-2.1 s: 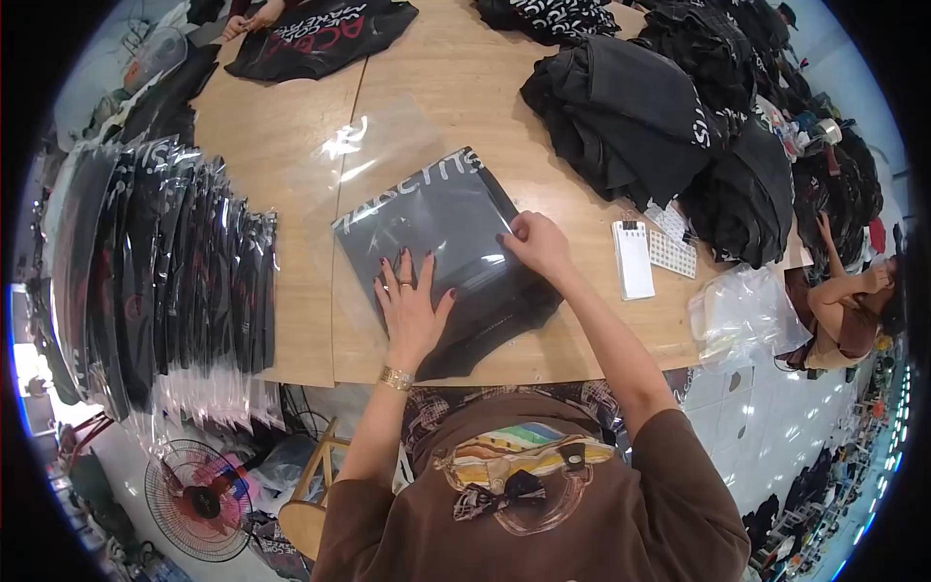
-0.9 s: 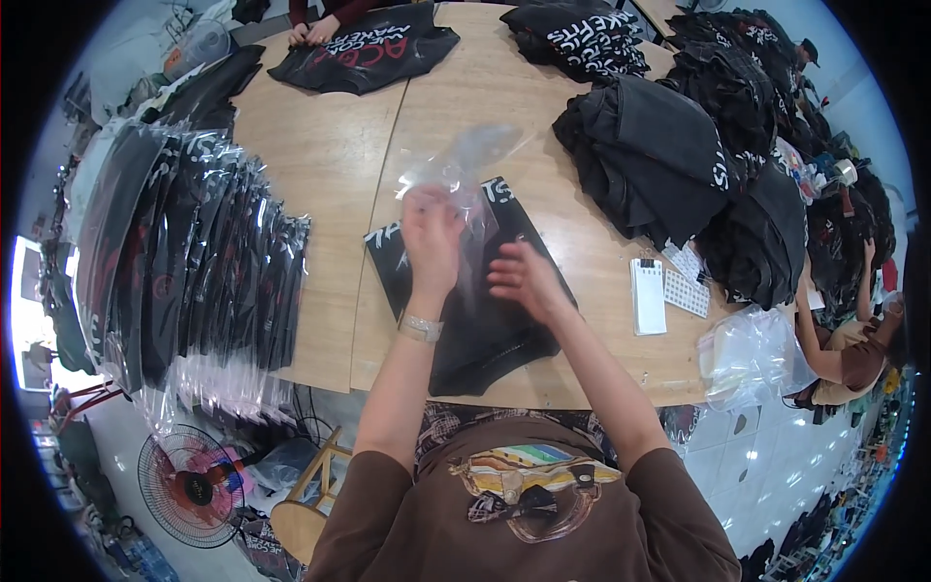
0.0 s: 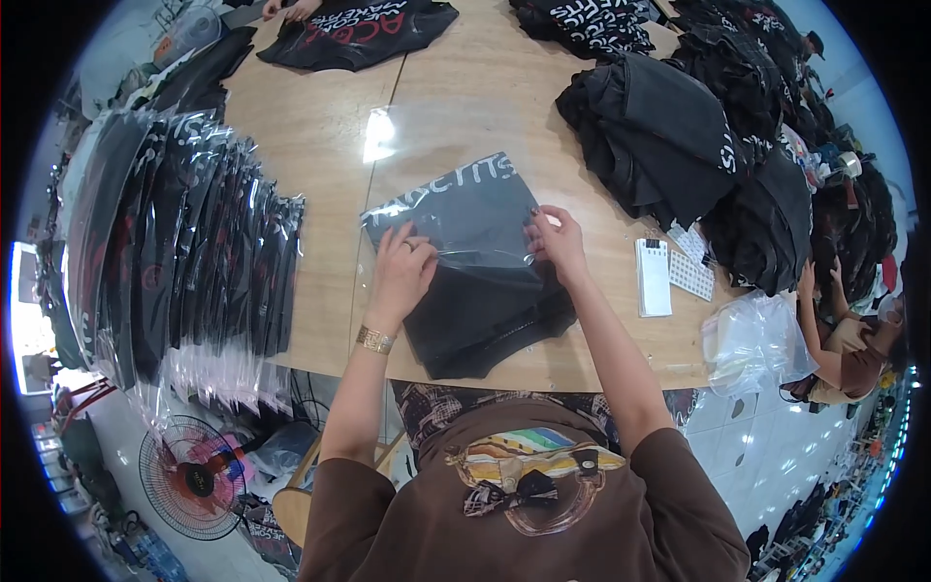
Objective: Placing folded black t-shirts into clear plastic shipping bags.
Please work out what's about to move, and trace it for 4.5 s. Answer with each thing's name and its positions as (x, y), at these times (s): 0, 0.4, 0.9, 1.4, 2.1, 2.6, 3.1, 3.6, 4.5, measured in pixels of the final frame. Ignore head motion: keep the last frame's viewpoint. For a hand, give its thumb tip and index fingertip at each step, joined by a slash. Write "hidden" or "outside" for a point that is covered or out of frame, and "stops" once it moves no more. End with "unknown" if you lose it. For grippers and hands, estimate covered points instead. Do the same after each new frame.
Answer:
clear plastic shipping bag: (448, 196) (451, 203) (445, 203) (441, 198) (433, 105) (469, 105) (498, 143) (475, 132) (450, 131)
left hand: (430, 259)/(431, 252) (445, 270)/(437, 260) (420, 235)/(423, 232) (420, 271)/(431, 253) (420, 159)/(409, 118) (424, 170)/(410, 127) (414, 186)/(404, 138) (414, 179)/(406, 124) (402, 193)/(395, 133)
right hand: (530, 218)/(536, 212) (527, 257)/(545, 206) (531, 254)/(541, 204) (530, 227)/(542, 211) (511, 141)/(516, 140) (525, 168)/(530, 168) (527, 184)/(534, 185) (530, 154)/(530, 165) (490, 90)/(495, 99)

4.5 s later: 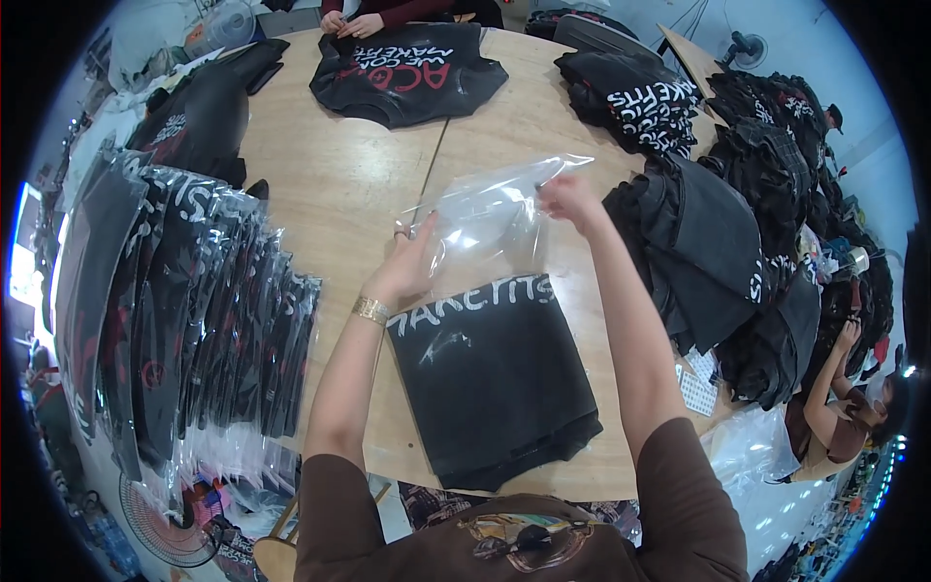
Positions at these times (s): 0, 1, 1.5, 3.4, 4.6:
folded black printed t-shirt: (490, 378) (490, 378) (490, 378) (490, 378) (492, 398)
clear plastic shipping bag: (487, 221) (512, 198) (534, 232) (495, 262) (447, 227)
left hand: (427, 281)/(428, 213) (455, 268)/(438, 199) (447, 272)/(445, 209) (439, 316)/(388, 272) (417, 313)/(366, 291)
right hand: (536, 180)/(539, 189) (558, 252)/(567, 244) (564, 298)/(563, 296) (451, 334)/(447, 323) (516, 303)/(523, 284)

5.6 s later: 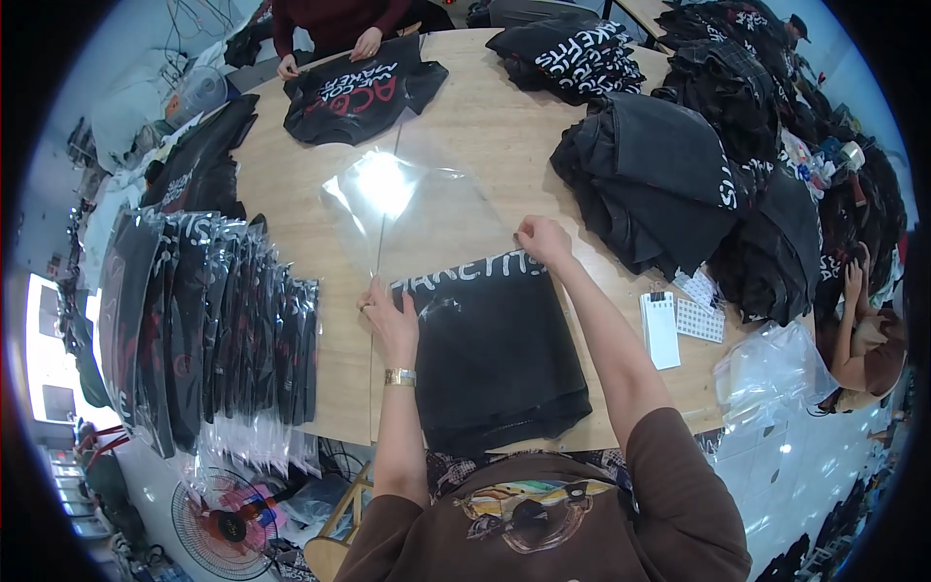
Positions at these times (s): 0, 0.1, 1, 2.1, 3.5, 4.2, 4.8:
folded black printed t-shirt: (487, 352) (487, 352) (487, 352) (487, 352) (487, 352) (486, 351) (463, 264)
clear plastic shipping bag: (422, 215) (432, 214) (485, 216) (475, 228) (476, 253) (476, 281) (463, 256)
left hand: (402, 296)/(372, 277) (403, 295)/(373, 275) (412, 300)/(409, 299) (413, 289)/(404, 304) (401, 357)/(393, 342) (406, 376)/(397, 366) (399, 344)/(389, 333)
right hand: (522, 234)/(526, 230) (532, 233)/(535, 233) (568, 282)/(569, 288) (568, 304)/(568, 311) (584, 335)/(587, 339) (580, 344)/(581, 347) (573, 303)/(572, 312)

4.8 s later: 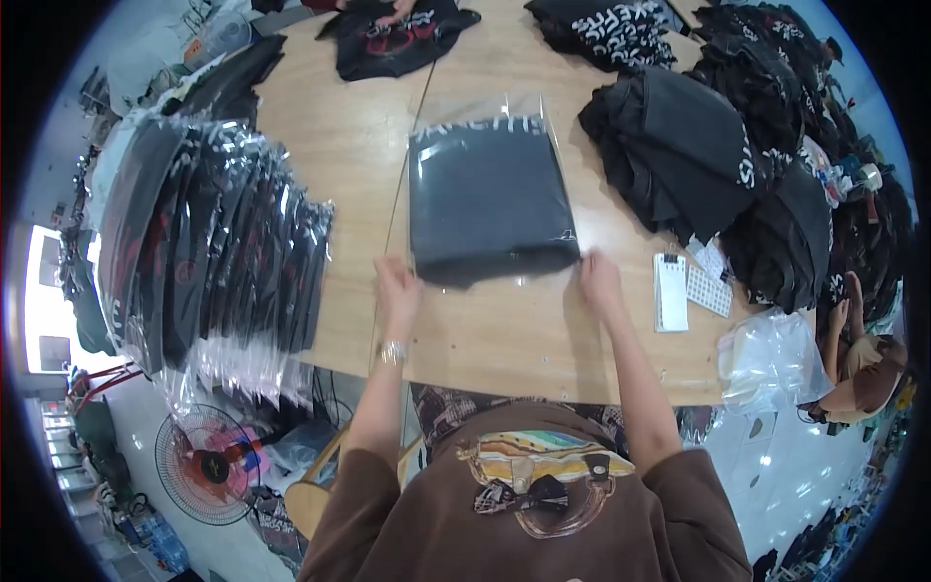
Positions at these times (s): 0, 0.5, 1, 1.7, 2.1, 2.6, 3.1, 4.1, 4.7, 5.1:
folded black printed t-shirt: (487, 201) (499, 195) (500, 198) (498, 199) (495, 205) (496, 204) (492, 221) (490, 217) (487, 220) (550, 146)
clear plastic shipping bag: (487, 196) (500, 204) (505, 210) (505, 210) (498, 217) (496, 210) (492, 220) (489, 217) (487, 220) (550, 146)
left hand: (412, 277)/(402, 266) (417, 302)/(408, 291) (434, 311)/(439, 323) (432, 308)/(438, 322) (417, 315)/(422, 326) (408, 298)/(412, 290) (409, 324)/(410, 318) (410, 293)/(400, 294) (410, 275)/(385, 255) (395, 268)/(377, 258)
right hand: (589, 258)/(587, 267) (599, 275)/(597, 282) (450, 326)/(451, 319) (470, 323)/(465, 316) (816, 380)/(815, 375) (617, 302)/(617, 292) (593, 310)/(588, 303) (591, 263)/(598, 253) (560, 224)/(582, 212) (546, 89)/(548, 74)

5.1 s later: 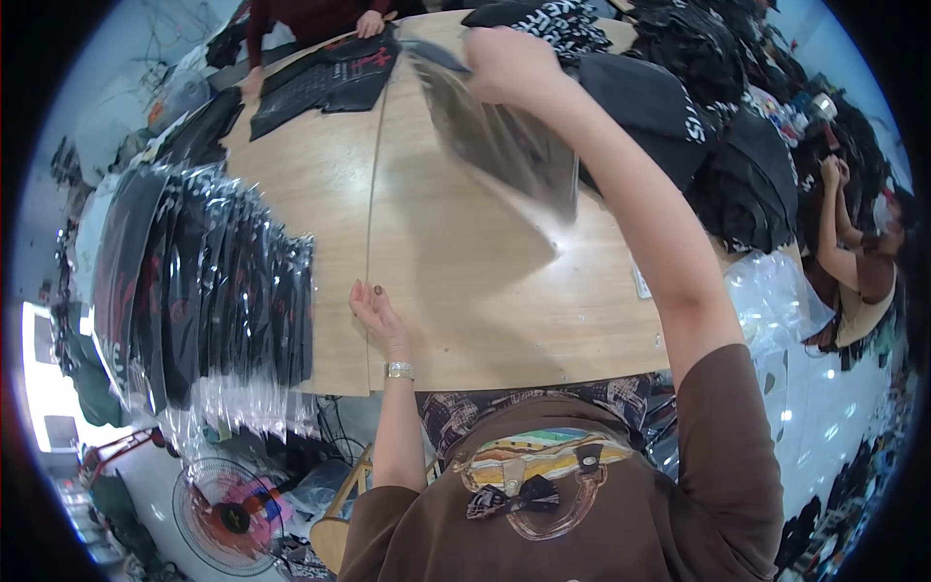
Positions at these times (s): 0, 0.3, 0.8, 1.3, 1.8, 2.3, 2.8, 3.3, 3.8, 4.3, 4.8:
folded black printed t-shirt: (502, 145) (504, 194) (512, 229) (512, 229) (512, 229) (512, 229) (507, 222) (487, 283) hidden hidden hidden
clear plastic shipping bag: (502, 145) (504, 194) (512, 229) (512, 229) (512, 229) (512, 229) (507, 222) (487, 283) hidden hidden hidden
white label pad with binder clip: (642, 282) (642, 282) (646, 255) (625, 300) (614, 314) (615, 307) (619, 307) (619, 307) (619, 292) (618, 277) (617, 262)
left hand: (377, 289)/(358, 283) (366, 294)/(353, 285) (527, 248)/(525, 233) (612, 288)/(608, 290) (606, 295)/(606, 288) (599, 306)/(593, 295) (447, 276)/(444, 277) (468, 252)/(462, 246) unknown
right hand: (483, 89)/(483, 76) (479, 289)/(480, 277) (649, 300)/(650, 281) (620, 332)/(623, 325) (624, 291)/(623, 288) (625, 280)/(626, 275) (531, 304)/(527, 296) (611, 216)/(602, 199) (483, 240)/(471, 231) (561, 268)/(554, 250) (612, 312)/(608, 283)

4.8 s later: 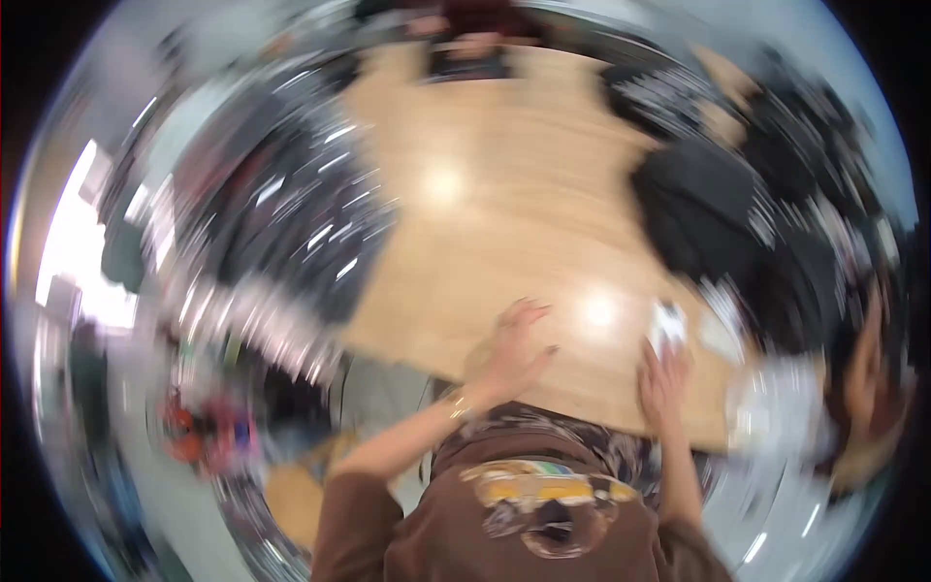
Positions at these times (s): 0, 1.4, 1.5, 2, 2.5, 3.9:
white label pad with binder clip: (668, 332) (707, 341) stops
folded black printed t-shirt: (713, 196) (713, 196) (718, 195) (710, 237) (666, 246) (574, 257)
left hand: (549, 349)/(545, 311) (651, 166)/(640, 165) (643, 158)/(633, 155) (680, 176)/(658, 149) (605, 214)/(580, 214) (556, 280)/(540, 269)
right hand: (646, 376)/(652, 348) (711, 208)/(703, 211) (700, 188)/(694, 196) (707, 300)/(710, 294) (667, 316)/(666, 311) (586, 290)/(587, 265)

